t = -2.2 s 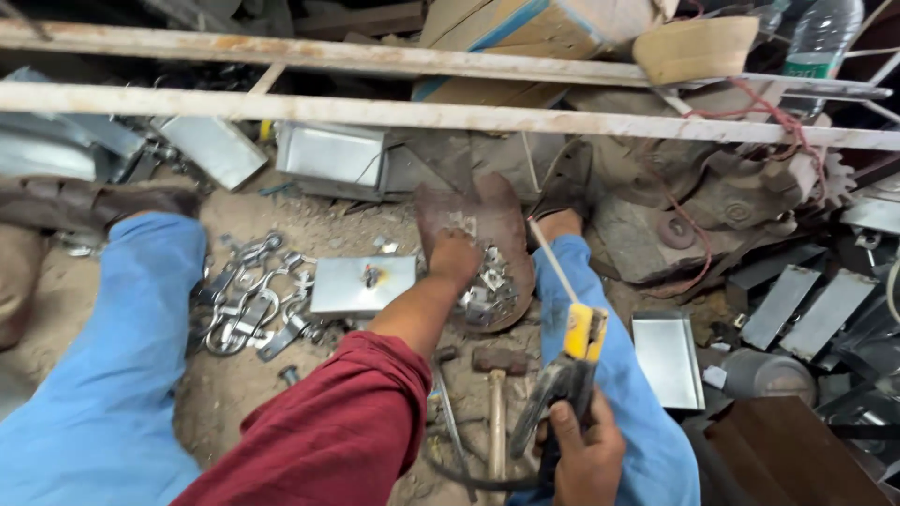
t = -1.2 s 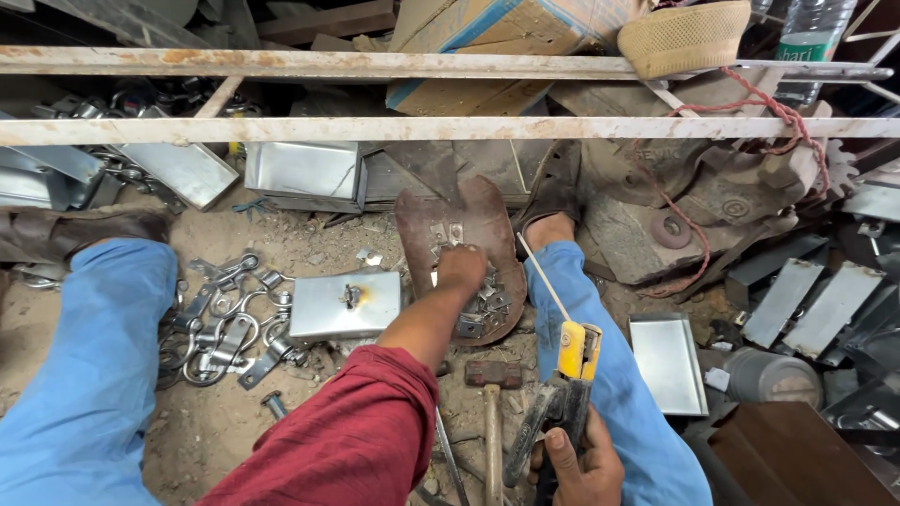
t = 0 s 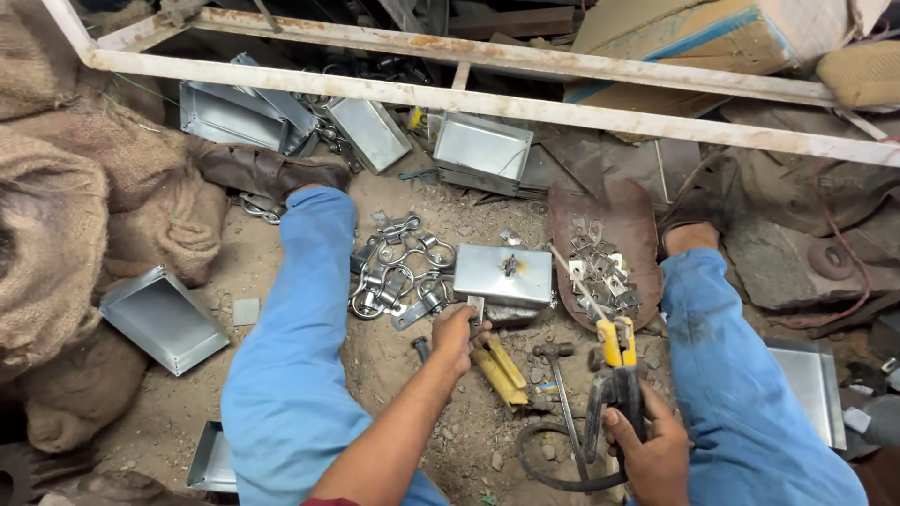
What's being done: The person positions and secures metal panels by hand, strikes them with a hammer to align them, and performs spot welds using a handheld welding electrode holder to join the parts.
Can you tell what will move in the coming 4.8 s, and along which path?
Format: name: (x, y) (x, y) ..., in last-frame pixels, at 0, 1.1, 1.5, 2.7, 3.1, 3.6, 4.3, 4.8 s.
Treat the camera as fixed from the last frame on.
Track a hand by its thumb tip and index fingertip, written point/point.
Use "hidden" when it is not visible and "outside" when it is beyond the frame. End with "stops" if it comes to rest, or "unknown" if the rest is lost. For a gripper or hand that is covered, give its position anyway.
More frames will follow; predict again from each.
yellow and black welding electrode holder: (623, 379) (599, 375) (591, 371) (548, 338) stops
right hand: (607, 410)/(619, 381) (566, 426)/(616, 369) (566, 423)/(607, 357) (532, 388)/(563, 324) (536, 391)/(567, 326) (533, 392)/(566, 323) (526, 393)/(559, 326) (528, 396)/(558, 327)

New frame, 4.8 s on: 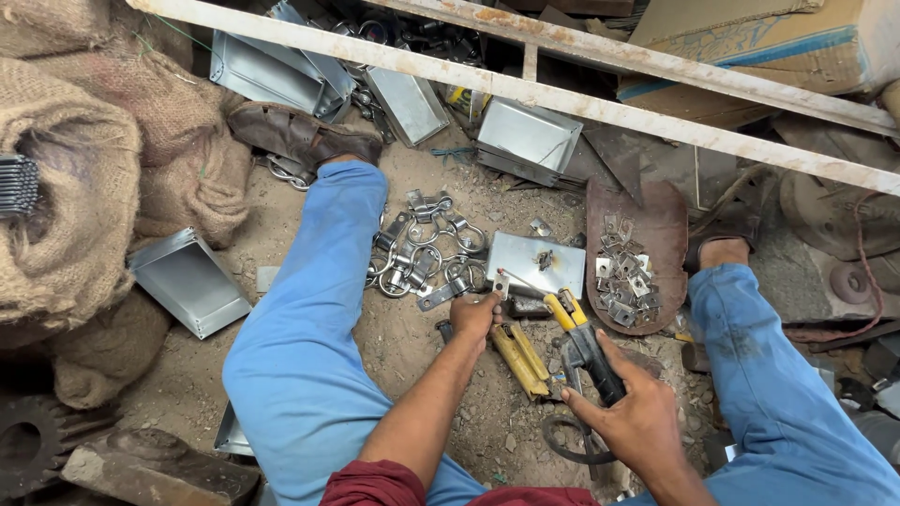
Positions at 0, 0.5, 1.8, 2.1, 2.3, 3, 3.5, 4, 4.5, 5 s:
yellow and black welding electrode holder: (585, 343) (586, 344) (589, 345) (583, 346) (583, 346) (583, 346) (596, 353) (587, 372) stops
left hand: (498, 296)/(495, 298) (499, 295)/(497, 301) (499, 293)/(498, 301) (498, 293)/(496, 301) (499, 293)/(497, 301) (492, 300)/(494, 300) (498, 294)/(497, 301) (573, 399)/(557, 416) (575, 417)/(559, 426) (574, 417)/(558, 429)
right hand: (565, 397)/(602, 330) (566, 397)/(604, 331) (569, 396)/(608, 336) (564, 397)/(604, 334) (565, 399)/(603, 335) (562, 400)/(603, 338) (571, 404)/(617, 346) (566, 422)/(608, 368) (564, 417)/(598, 364) (566, 420)/(596, 363)

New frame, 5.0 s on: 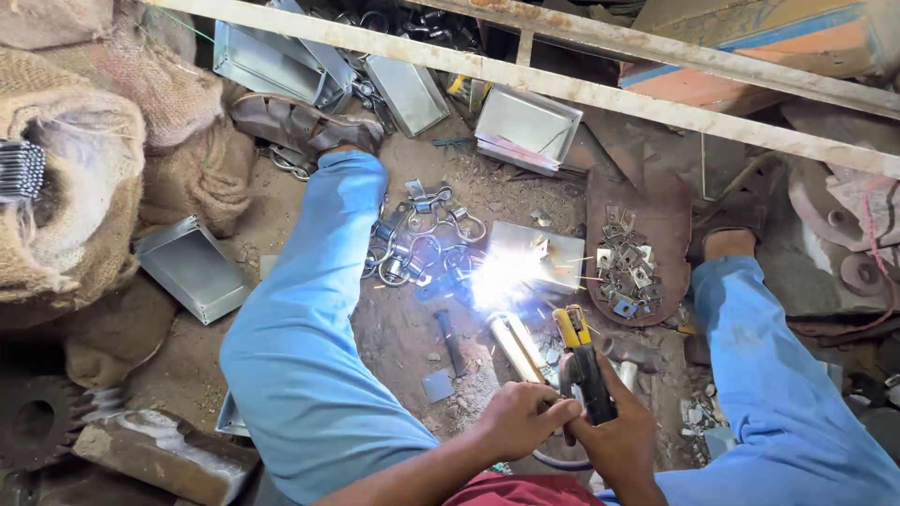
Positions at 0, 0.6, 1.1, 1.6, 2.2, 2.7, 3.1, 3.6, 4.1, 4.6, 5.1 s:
yellow and black welding electrode holder: (585, 361) (584, 361) (596, 359) (587, 336) (564, 318) (559, 318) (554, 318) (556, 318) (563, 313) (556, 318) (556, 319)
left hand: (576, 408)/(560, 420) (575, 410)/(553, 422) (575, 410)/(565, 411) (581, 395)/(572, 404) (581, 384)/(579, 386) (578, 382)/(573, 385) (576, 377)/(567, 393) (574, 380)/(566, 392) (576, 380)/(568, 385) (576, 377)/(568, 388) (577, 379)/(568, 394)
right hand: (569, 412)/(599, 355) (568, 411)/(600, 356) (577, 410)/(614, 354) (572, 392)/(605, 326) (570, 375)/(579, 303) (569, 378)/(574, 300) (565, 378)/(571, 299) (563, 377)/(570, 301) (568, 367)/(576, 300) (567, 378)/(571, 303) (567, 380)/(573, 301)

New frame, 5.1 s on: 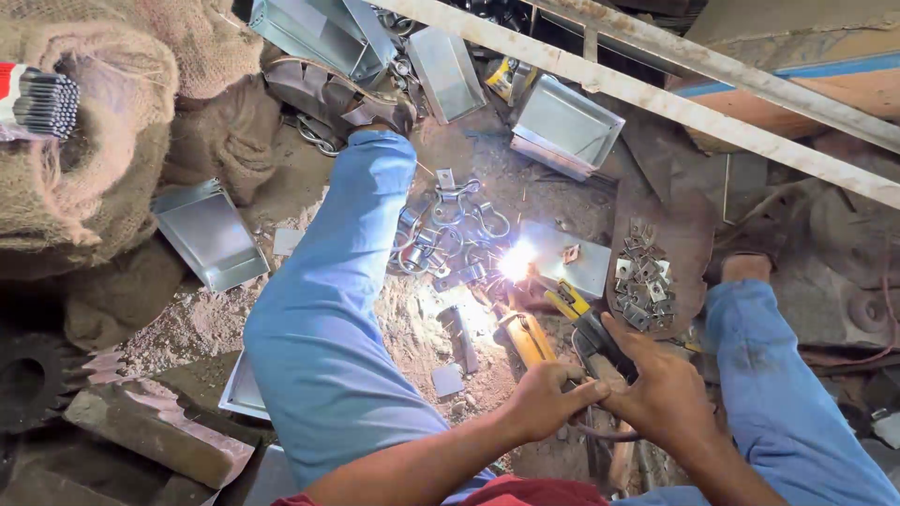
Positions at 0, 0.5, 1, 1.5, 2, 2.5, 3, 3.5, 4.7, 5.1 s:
yellow and black welding electrode holder: (589, 326) (641, 321) (706, 363) (708, 370) (723, 369) (731, 372) (709, 361) (699, 359) (682, 344) (683, 345)
small metal bracket with hole: hidden hidden (564, 377) (556, 376) (607, 330) (619, 242) (610, 241) (606, 241) (610, 241) (598, 242)
left hand: (602, 389)/(589, 402) (599, 386)/(600, 379) (565, 386)/(572, 369) (572, 391)/(569, 376) (598, 326)/(604, 321) (617, 242)/(618, 235) (604, 236)/(607, 230) (603, 236)/(606, 230) (604, 233)/(600, 219) (586, 227)/(591, 215)
right hand: (594, 389)/(610, 311) (618, 373)/(663, 312) (668, 400)/(719, 361) (672, 403)/(720, 368) (686, 398)/(736, 365) (691, 394)/(742, 373) (673, 388)/(725, 362) (664, 386)/(715, 361) (643, 375)/(701, 342) (639, 374)/(700, 345)

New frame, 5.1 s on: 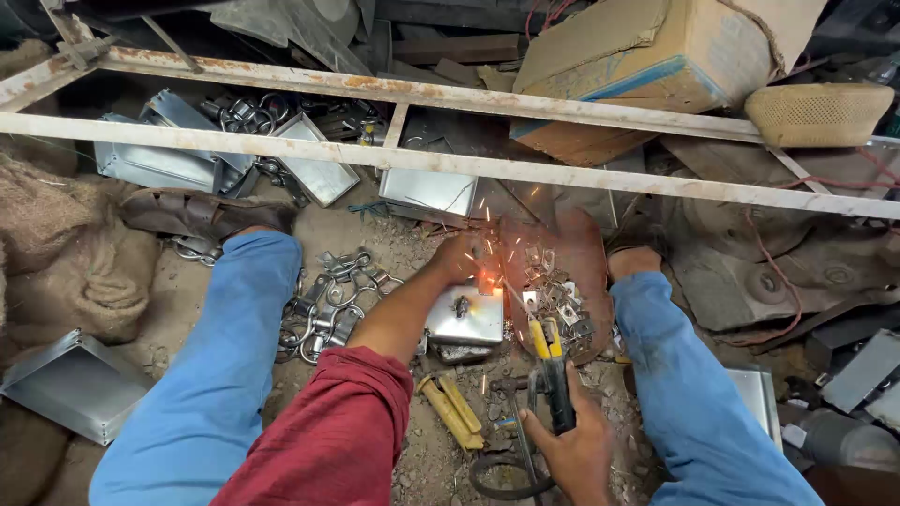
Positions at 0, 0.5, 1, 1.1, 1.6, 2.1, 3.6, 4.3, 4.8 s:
yellow and black welding electrode holder: (554, 371) (548, 373) (549, 373) (548, 372) (567, 372) (553, 375) (489, 381) (516, 373) (537, 365)
left hand: (475, 270)/(475, 258) (479, 272)/(473, 260) (476, 264)/(477, 258) (477, 264)/(476, 258) (483, 275)/(472, 264) (470, 283)/(470, 272) (501, 433)/(508, 434) (504, 436)/(514, 421) (505, 436)/(523, 423)
right hand: (521, 414)/(570, 366) (520, 415)/(565, 365) (520, 416)/(566, 363) (520, 415)/(564, 364) (535, 412)/(584, 367) (527, 424)/(571, 369) (496, 444)/(499, 364) (501, 417)/(522, 360) (509, 396)/(531, 360)

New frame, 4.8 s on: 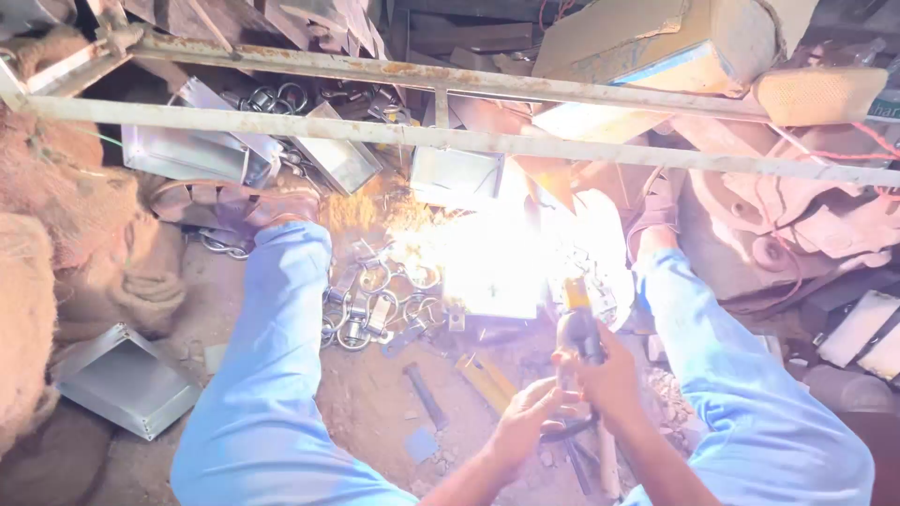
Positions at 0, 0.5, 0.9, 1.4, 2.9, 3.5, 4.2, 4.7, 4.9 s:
yellow and black welding electrode holder: (581, 325) (548, 362) (508, 348) (484, 328) (515, 339) (570, 359) (548, 350) stops
small hammer with thin metal handle: (570, 418) (570, 418) (560, 412) (572, 356) (573, 388) (579, 438) stops
left hand: (555, 391)/(568, 380) (545, 393)/(545, 392) (501, 371)/(505, 374) (477, 354)/(485, 366) (505, 360)/(514, 370) (555, 382)/(563, 386) (560, 395)/(555, 396) stops
right hand: (558, 354)/(572, 322) (565, 409)/(566, 356) (559, 430)/(568, 409) (574, 380)/(574, 386) (581, 407)/(585, 400) (574, 397)/(582, 360) (559, 377)/(564, 334) stops

